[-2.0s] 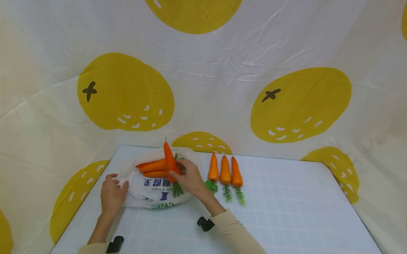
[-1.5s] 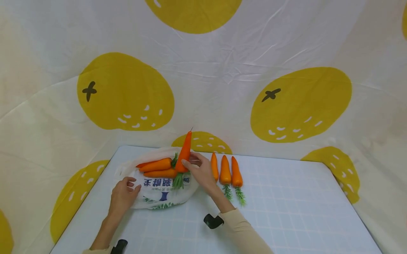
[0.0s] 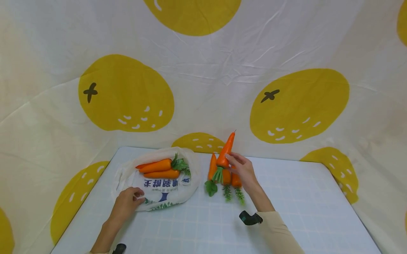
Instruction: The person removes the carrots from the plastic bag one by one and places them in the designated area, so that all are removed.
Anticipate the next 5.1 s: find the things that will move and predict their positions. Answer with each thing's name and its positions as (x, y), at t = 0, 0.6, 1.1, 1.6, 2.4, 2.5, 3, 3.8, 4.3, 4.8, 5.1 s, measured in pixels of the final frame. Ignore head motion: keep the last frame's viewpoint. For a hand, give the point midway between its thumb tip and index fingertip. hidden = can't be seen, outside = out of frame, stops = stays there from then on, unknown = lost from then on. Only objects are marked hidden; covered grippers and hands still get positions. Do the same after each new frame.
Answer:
dark orange carrot with green stalks: (226, 151) (242, 156) (251, 163) (248, 171) (245, 172) stops
left hand: (141, 200) (141, 200) (140, 200) (141, 200) (141, 200) (141, 200) (141, 200) (141, 200) (140, 189) (127, 179) (122, 181)
right hand: (227, 155) (244, 160) (254, 166) (250, 174) (246, 176) (246, 175) (247, 175) (246, 168) (234, 167) (222, 170) (215, 172)

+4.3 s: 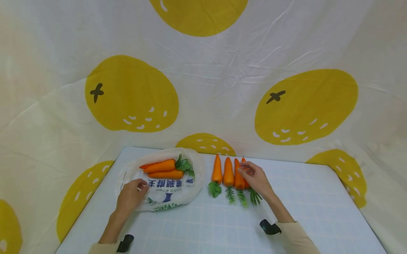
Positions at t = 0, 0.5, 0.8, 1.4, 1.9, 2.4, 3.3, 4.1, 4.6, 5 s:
left hand: (145, 189) (131, 178) (127, 181) (130, 185) (131, 187) (131, 187) (135, 163) (139, 158) stops
right hand: (239, 169) (226, 172) (219, 174) (204, 173) (191, 170) (182, 168) (167, 165) (158, 166) stops

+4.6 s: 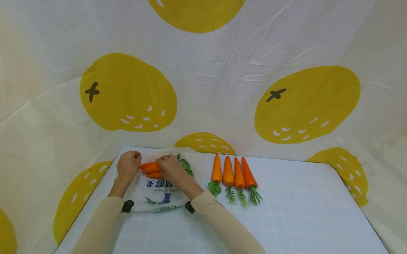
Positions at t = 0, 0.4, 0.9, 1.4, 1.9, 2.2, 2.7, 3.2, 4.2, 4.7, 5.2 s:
orange carrot with broad leaves: (157, 168) (157, 168) (157, 167) (158, 165) (166, 164) (171, 161) (180, 155) (192, 154) (218, 156) (235, 159) (253, 160)
left hand: (137, 157) (138, 157) (137, 158) (134, 159) (127, 171) (126, 181) (130, 188) (131, 190) stops
right hand: (156, 166) (157, 166) (160, 166) (163, 168) (165, 167) (170, 166) (178, 161) (192, 157) (219, 158) (236, 161) (255, 162)

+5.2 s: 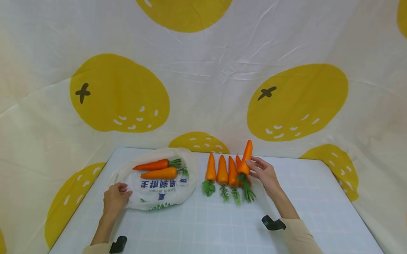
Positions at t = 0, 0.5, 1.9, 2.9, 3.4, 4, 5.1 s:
orange carrot with broad leaves: (246, 158) (261, 162) (254, 175) stops
right hand: (248, 160) (265, 163) (256, 176) (256, 170) (246, 164) (222, 162) (185, 164)

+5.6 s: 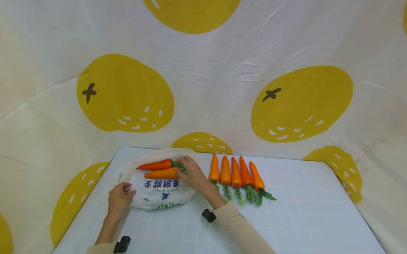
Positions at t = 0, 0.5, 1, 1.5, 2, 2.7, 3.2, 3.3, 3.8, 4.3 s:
orange carrot with feathery leaves: (163, 174) (163, 174) (162, 174) (161, 176) (160, 175) (170, 163) (183, 155) (186, 152) (200, 147) (214, 146)
right hand: (173, 168) (165, 173) (164, 175) (164, 177) (164, 177) (169, 169) (180, 160) (183, 158) (197, 150) (210, 148)

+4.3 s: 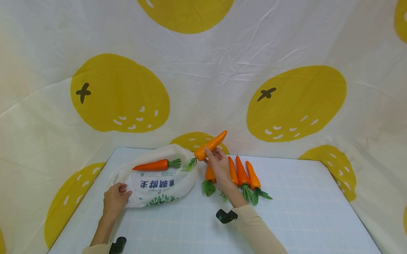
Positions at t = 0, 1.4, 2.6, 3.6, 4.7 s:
orange carrot with feathery leaves: (211, 146) (205, 151) (210, 146) (241, 152) (273, 158)
left hand: (125, 191) (182, 181) (182, 186) (162, 181) (135, 191)
right hand: (206, 148) (200, 154) (207, 149) (240, 156) (274, 161)

